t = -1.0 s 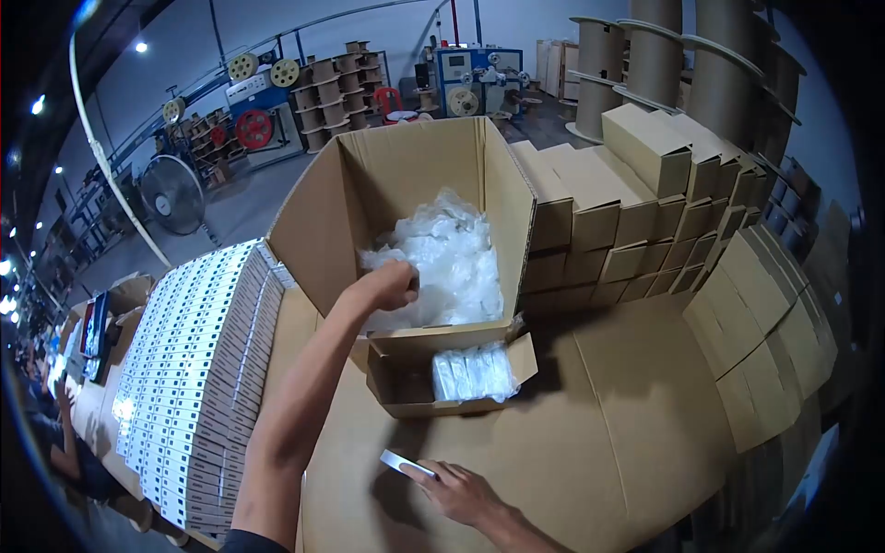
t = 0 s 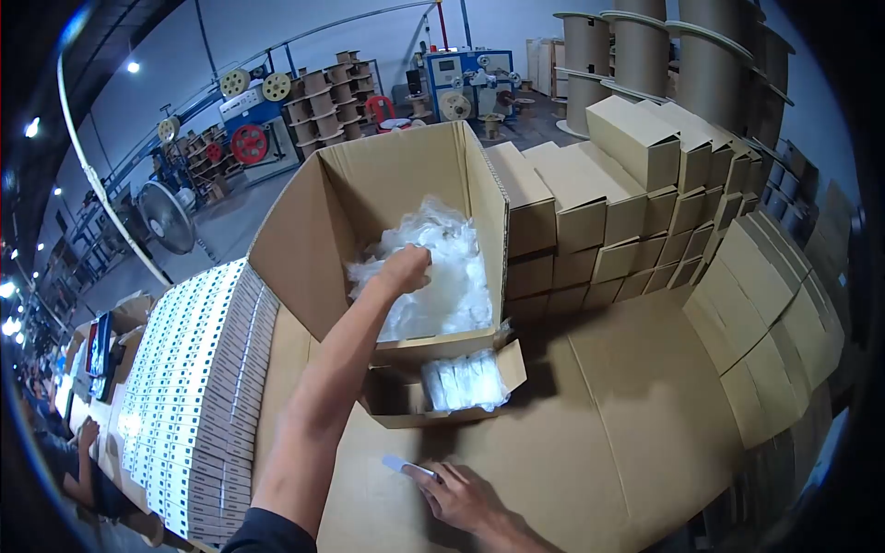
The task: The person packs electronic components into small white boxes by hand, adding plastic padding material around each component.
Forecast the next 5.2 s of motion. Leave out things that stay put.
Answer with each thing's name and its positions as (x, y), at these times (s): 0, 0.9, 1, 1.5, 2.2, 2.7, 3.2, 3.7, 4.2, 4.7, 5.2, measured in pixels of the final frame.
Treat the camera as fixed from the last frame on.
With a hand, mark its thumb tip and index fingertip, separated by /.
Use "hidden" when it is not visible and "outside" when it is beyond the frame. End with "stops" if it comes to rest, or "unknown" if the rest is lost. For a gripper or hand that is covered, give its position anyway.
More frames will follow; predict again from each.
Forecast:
small white box: (411, 470) (407, 466) (409, 465) (403, 469) (413, 462) (433, 455) (453, 440) (450, 448) (438, 455) (444, 462) (437, 466)
clear plastic bag: hidden hidden hidden hidden (427, 201) (381, 372) (426, 469) (422, 477) (402, 469) (414, 472) (404, 480)
left hand: (428, 276)/(422, 267) (460, 256)/(458, 242) (455, 248)/(448, 240) (455, 248)/(438, 236) (423, 201)/(419, 202) (372, 375)/(358, 353) (407, 472)/(402, 438) (406, 473)/(404, 461) (380, 463)/(352, 439) (409, 461)/(393, 452) (395, 509)/(406, 476)
right hand: (428, 487)/(408, 467) (432, 482)/(411, 463) (430, 482)/(411, 464) (429, 489)/(407, 467) (434, 482)/(416, 463) (439, 482)/(421, 471) (440, 471)/(451, 453) (438, 478)/(450, 463) (432, 478)/(444, 472) (432, 485)/(443, 479) (432, 492)/(443, 483)

